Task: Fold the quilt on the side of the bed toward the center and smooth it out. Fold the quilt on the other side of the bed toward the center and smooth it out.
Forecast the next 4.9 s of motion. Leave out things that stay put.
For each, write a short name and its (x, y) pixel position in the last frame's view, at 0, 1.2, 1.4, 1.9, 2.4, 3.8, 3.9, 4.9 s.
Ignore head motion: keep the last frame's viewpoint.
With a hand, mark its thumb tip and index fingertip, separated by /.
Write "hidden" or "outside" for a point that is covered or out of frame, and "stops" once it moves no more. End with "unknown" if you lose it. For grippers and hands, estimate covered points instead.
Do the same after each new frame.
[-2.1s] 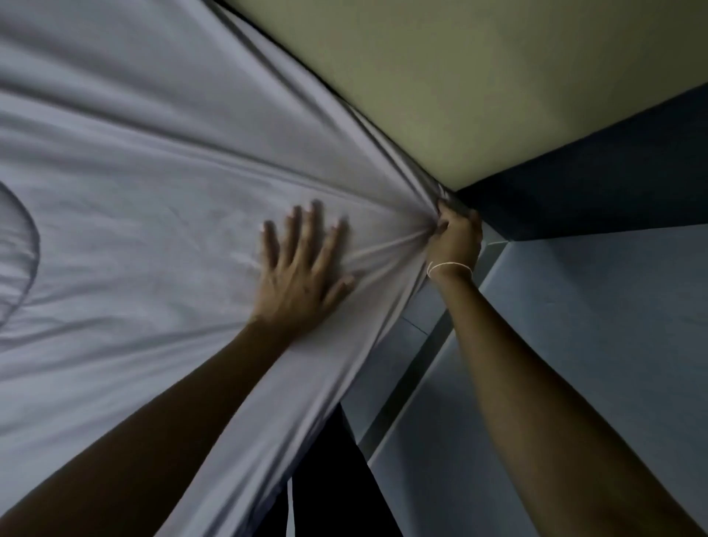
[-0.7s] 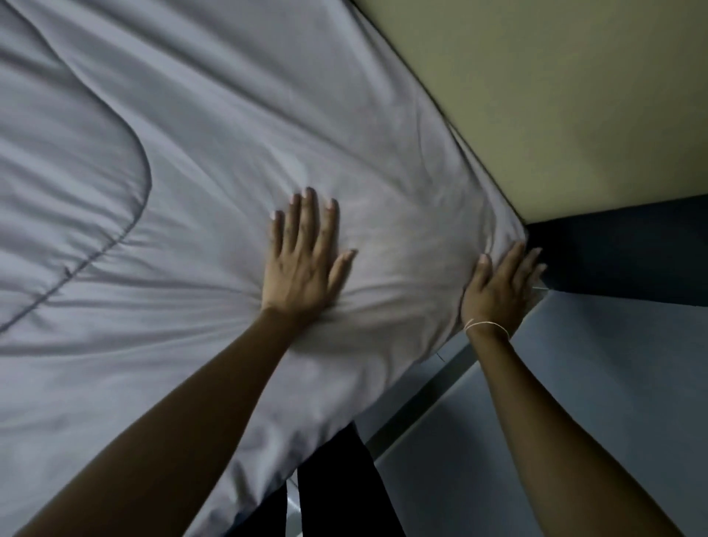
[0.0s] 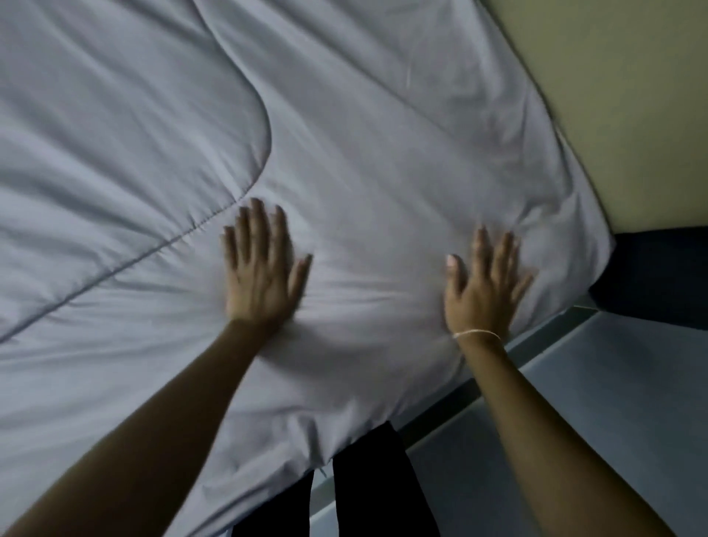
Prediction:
gray quilt: (243, 188) (161, 204) (6, 152) (6, 152) (6, 152) (6, 152) (6, 152) outside
left hand: (306, 255)/(272, 212) (332, 310)/(320, 267) (259, 335)/(249, 291) outside unknown
right hand: (453, 259)/(483, 230) (477, 298)/(512, 275) (403, 327)/(439, 289) outside/(39, 314) outside outside outside outside

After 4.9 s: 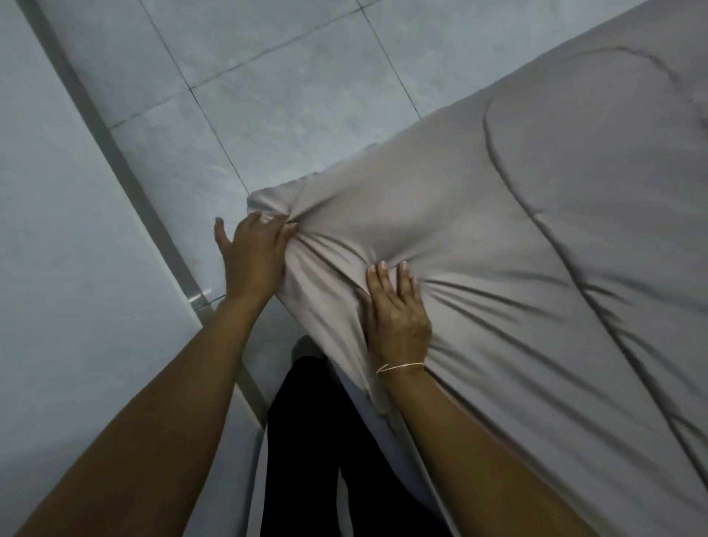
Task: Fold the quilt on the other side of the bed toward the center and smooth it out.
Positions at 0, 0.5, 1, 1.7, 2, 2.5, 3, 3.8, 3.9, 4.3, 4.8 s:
gray quilt: (564, 244) (541, 277) (534, 286) (544, 288) (618, 296) outside stops
left hand: (289, 222)/(285, 220) (365, 191)/(353, 160) (357, 190)/(352, 154) (324, 230)/(304, 201) (345, 254)/(314, 218) (532, 116)/(505, 23) outside outside unknown
right hand: (368, 284)/(375, 268) (426, 268)/(457, 240) (355, 359)/(343, 339) (355, 332)/(372, 289) (409, 352)/(421, 305) (592, 242)/(669, 179) (679, 87)/outside outside outside outside outside

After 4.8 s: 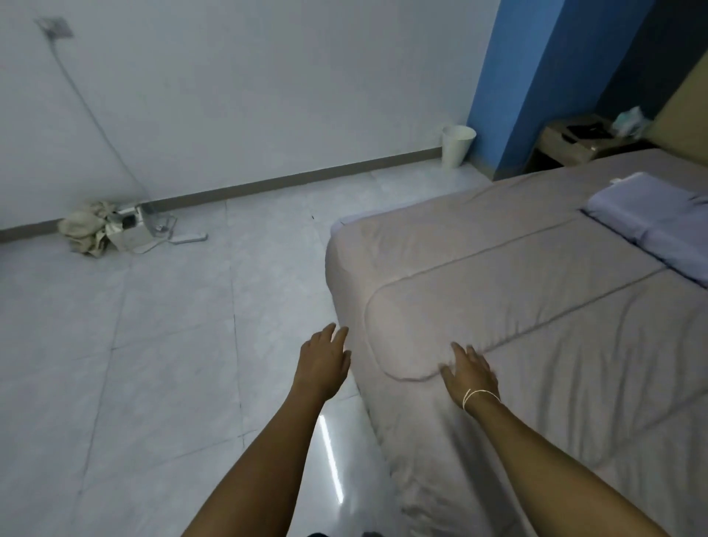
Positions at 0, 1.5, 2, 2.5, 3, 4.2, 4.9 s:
gray quilt: (553, 327) (446, 229) (415, 236) (411, 262) (401, 252) (658, 411) (658, 411)
left hand: (348, 350)/(343, 325) (353, 222)/(350, 223) (339, 220)/(336, 223) (374, 219)/(383, 215) (355, 216)/(356, 209) (343, 170)/(352, 174) (369, 106)/(379, 105)
right hand: (442, 364)/(454, 344) (366, 240)/(382, 241) (348, 232)/(365, 236) (374, 236)/(389, 238) (334, 245)/(345, 238) (342, 193)/(362, 203) (377, 121)/(402, 134)

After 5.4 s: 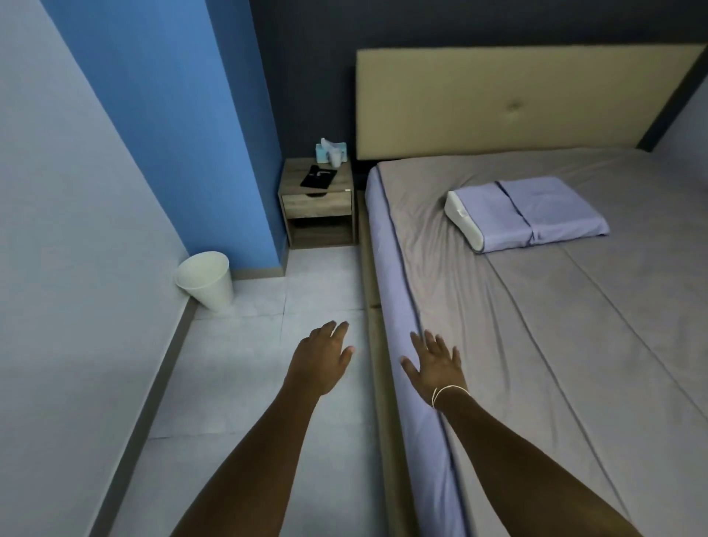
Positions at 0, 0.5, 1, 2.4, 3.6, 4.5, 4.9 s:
gray quilt: (575, 310) (575, 310) (575, 310) (575, 310) (421, 184) (415, 179) (413, 174)
left hand: (352, 343)/(345, 318) (326, 212)/(328, 199) (365, 168)/(368, 162) (395, 168)/(399, 164) (393, 172)/(399, 169) (385, 168)/(390, 166) (388, 160)/(393, 157)
right hand: (403, 356)/(414, 331) (392, 228)/(405, 218) (404, 185)/(415, 179) (395, 173)/(409, 172) (421, 189)/(433, 191) (407, 182)/(417, 181) (366, 181)/(371, 179)

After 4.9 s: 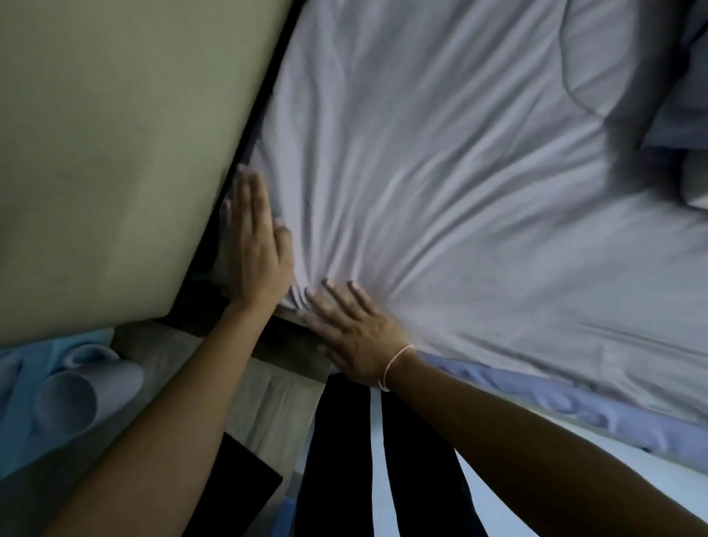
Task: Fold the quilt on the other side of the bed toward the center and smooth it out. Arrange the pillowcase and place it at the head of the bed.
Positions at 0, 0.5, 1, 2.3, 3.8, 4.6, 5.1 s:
gray quilt: (476, 188) (495, 200) (511, 218) (551, 185) outside stops
pillow in lavender pillowcase: (684, 105) (684, 105) (684, 105) (684, 105) outside outside outside
left hand: (274, 216)/(251, 177) (294, 248)/(267, 220) (342, 224)/(315, 190) (379, 226)/(339, 200) outside (707, 118)/outside outside
right hand: (325, 345)/(306, 309) (474, 265)/(493, 225) (447, 340)/(449, 297) (503, 243)/(527, 203) outside outside outside

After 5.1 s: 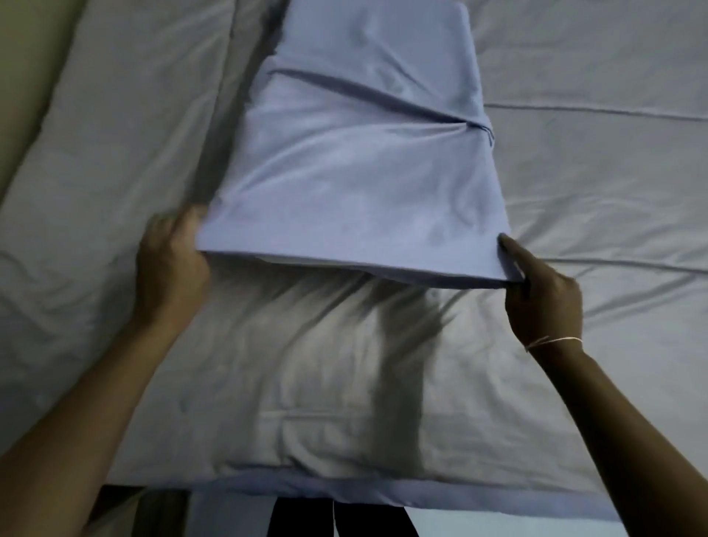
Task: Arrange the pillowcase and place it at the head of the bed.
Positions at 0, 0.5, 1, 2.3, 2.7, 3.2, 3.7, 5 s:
pillow in lavender pillowcase: (365, 133) (369, 156) (364, 185) (369, 206) (368, 199) (372, 193) (368, 205) (367, 195)
left hand: (180, 245)/(195, 210) (248, 308)/(244, 294) (210, 353)/(215, 369) (323, 166)/(308, 135) (323, 167)/(307, 134) (324, 166)/(307, 135) (321, 169)/(305, 137) (293, 274)/(269, 238)
right hand: (524, 281)/(509, 235) (462, 332)/(474, 322) (501, 389)/(517, 399) (455, 131)/(480, 110) (358, 82)/(365, 56) (289, 62)/(292, 35) (338, 114)/(353, 88) (415, 278)/(442, 246)

